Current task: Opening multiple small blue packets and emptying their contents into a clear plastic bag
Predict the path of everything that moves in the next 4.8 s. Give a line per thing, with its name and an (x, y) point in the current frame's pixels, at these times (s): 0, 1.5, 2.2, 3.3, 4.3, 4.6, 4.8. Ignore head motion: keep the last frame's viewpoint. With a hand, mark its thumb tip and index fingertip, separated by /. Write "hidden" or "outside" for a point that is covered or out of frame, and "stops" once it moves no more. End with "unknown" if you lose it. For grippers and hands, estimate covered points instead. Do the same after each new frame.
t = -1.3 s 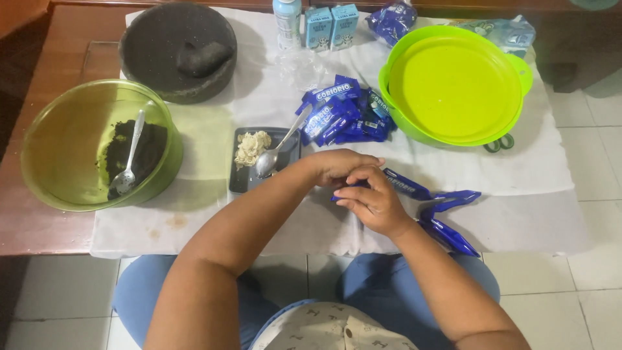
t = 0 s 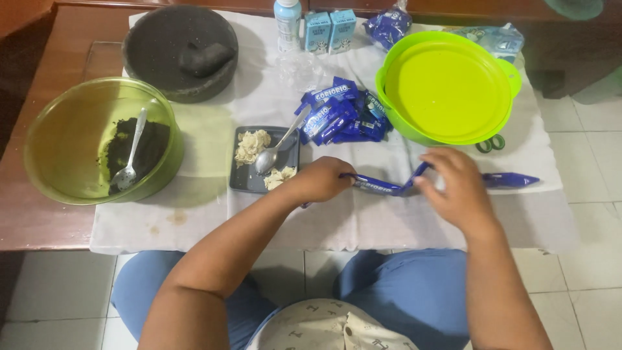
blue cookie packet: (321, 192) (360, 190) (343, 170) (369, 161) (350, 87) (323, 96) (323, 96)
blue cookie packet: (377, 185) (412, 171) (399, 179) (404, 162) (408, 160) (356, 193) (338, 189)
blue cookie packet: (416, 177) (454, 168) (462, 172) hidden hidden (403, 173) (390, 178)
left hand: (346, 181)/(353, 180) (377, 149)/(366, 150) (379, 186)/(373, 186) (379, 152)/(384, 159) (361, 84)/(356, 65) (372, 135)/(363, 168) (361, 159)/(350, 165)
right hand: (422, 180)/(420, 157) (339, 201)/(340, 190) (392, 187)/(392, 183) (403, 157)/(400, 167) (407, 154)/(408, 153) (340, 203)/(348, 177) (374, 177)/(374, 161)

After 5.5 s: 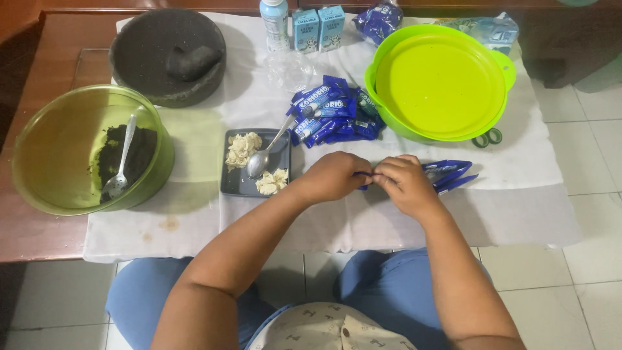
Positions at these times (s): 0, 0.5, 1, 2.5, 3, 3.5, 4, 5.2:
blue cookie packet: (358, 179) (333, 132) (310, 152) (310, 152) (310, 152) (310, 152) (310, 152) hidden
blue cookie packet: (394, 176) (407, 166) (394, 166) (357, 176) (333, 132) (324, 151) (315, 171) (315, 171)
blue cookie packet: hidden hidden hidden (388, 172) (395, 167) (359, 185) (372, 175) (361, 181)
left hand: (364, 181)/(369, 179) (343, 134)/(343, 133) (377, 168)/(377, 157) (364, 168)/(369, 168) (339, 125)/(340, 115) (362, 155)/(356, 161) (373, 173)/(376, 173) (362, 178)/(364, 176)
right hand: (374, 177)/(374, 179) (400, 159)/(399, 162) (378, 165)/(390, 158) (384, 168)/(387, 174) (392, 164)/(393, 168) (373, 181)/(374, 160) (389, 176)/(386, 179) (372, 189)/(379, 166)

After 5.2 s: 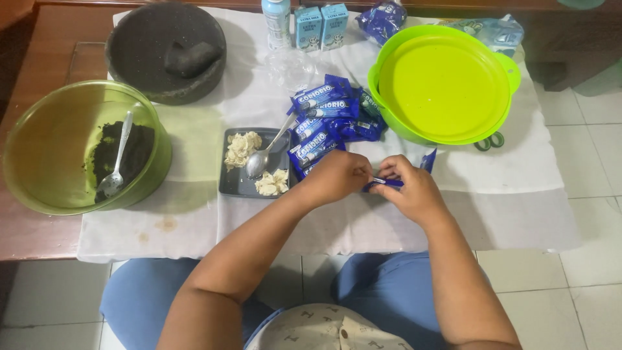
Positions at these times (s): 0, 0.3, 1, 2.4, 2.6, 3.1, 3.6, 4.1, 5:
lime green lidded container: (444, 85) (444, 85) (444, 85) (440, 87) (452, 111) (457, 150) stops
blue cookie packet: (365, 184) (317, 156) (312, 154) hidden hidden hidden hidden hidden hidden
blue cookie packet: (391, 182) (368, 172) (362, 181) (302, 133) stops
blue cookie packet: (428, 161) (409, 177) (396, 180) (349, 159) (349, 159) (349, 159) (335, 164) (327, 158) (318, 198)
left hand: (365, 179)/(368, 178) (334, 163)/(340, 163) (373, 171)/(369, 176) (382, 91)/(376, 87) (386, 114)/(381, 108) (390, 155)/(385, 139) (334, 172)/(331, 152) (327, 172)/(331, 169) (340, 175)/(345, 169)
right hand: (375, 191)/(382, 168) (396, 181)/(393, 170) (381, 177)/(379, 180) (493, 117)/(483, 111) (508, 146)/(496, 141) (512, 193)/(507, 180) (422, 176)/(419, 169) (339, 170)/(343, 142) (344, 170)/(342, 164)

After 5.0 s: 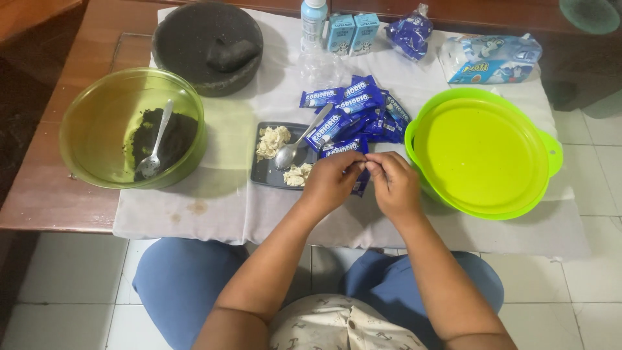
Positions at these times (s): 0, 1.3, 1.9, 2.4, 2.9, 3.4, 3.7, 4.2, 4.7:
blue cookie packet: (361, 175) (395, 158) (423, 175) (399, 175) (365, 166) (365, 177) (357, 164) (333, 83) (314, 68)
left hand: (363, 167)/(368, 161) (404, 86)/(404, 93) (457, 116)/(454, 119) (407, 134)/(411, 129) (368, 160)/(369, 151) (334, 131)/(336, 123) (303, 75)/(318, 65) (306, 80)/(309, 62) (305, 87)/(317, 64)
right hand: (368, 162)/(365, 156) (375, 190)/(375, 189) (427, 186)/(421, 185) (396, 181)/(396, 180) (368, 166)/(371, 172) (366, 167)/(367, 154) (360, 163)/(366, 142) (342, 96)/(344, 89) (324, 90)/(319, 80)

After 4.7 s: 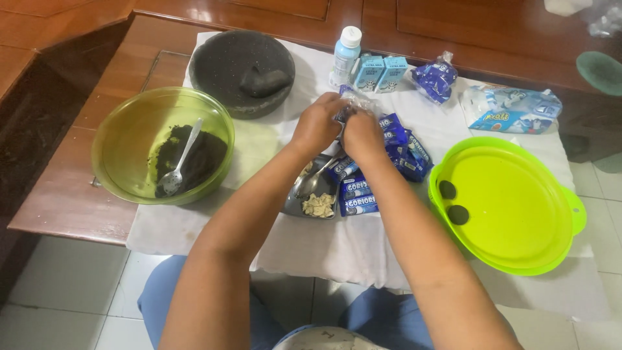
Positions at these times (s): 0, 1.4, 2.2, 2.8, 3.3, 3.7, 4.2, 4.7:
clear plastic bag: (355, 105) (349, 130) stops
blue cookie packet: (357, 188) (379, 187) (380, 195) (395, 178) (452, 201) (471, 214) (475, 211) (526, 219)
blue cookie packet: (347, 109) (338, 128) stops
left hand: (334, 124)/(349, 104) (368, 193)/(372, 186) (376, 193)/(384, 188) (379, 177)/(376, 163) (455, 182)/(461, 177) (496, 179)/(494, 182) (508, 187)/(508, 188) (533, 203)/(542, 201)
right hand: (352, 127)/(347, 116) (383, 213)/(393, 202) (404, 186)/(399, 173) (425, 187)/(435, 182) (469, 184)/(476, 170) (504, 182)/(503, 188) (517, 192)/(516, 194) (535, 196)/(520, 203)

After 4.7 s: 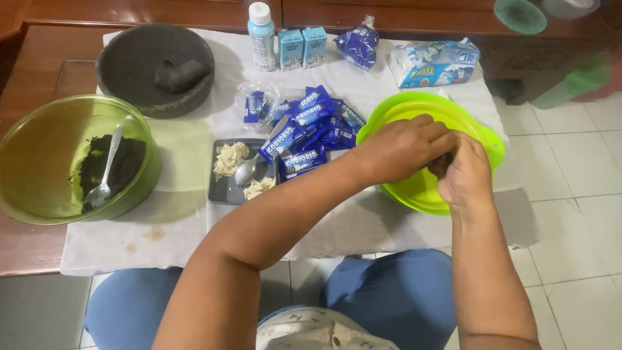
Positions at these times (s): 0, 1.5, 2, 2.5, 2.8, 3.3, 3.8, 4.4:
blue cookie packet: (439, 163) (386, 164) (305, 114) (259, 107) (255, 102) (253, 115) stops
blue cookie packet: (304, 167) (304, 167) (304, 167) (304, 167) (304, 167) (304, 167) (300, 183) (307, 154)
left hand: (439, 146)/(447, 143) (406, 120)/(415, 104) (265, 103)/(265, 96) (252, 118)/(256, 99) (257, 116)/(265, 92) (244, 115)/(254, 103) (297, 160)/(292, 134) (310, 164)/(309, 155)
right hand: (447, 141)/(434, 150) (424, 151)/(423, 152) (322, 118)/(324, 115) (273, 105)/(267, 103) (267, 105)/(267, 108) (270, 122)/(264, 108) (314, 182)/(318, 180) (322, 145)/(322, 142)

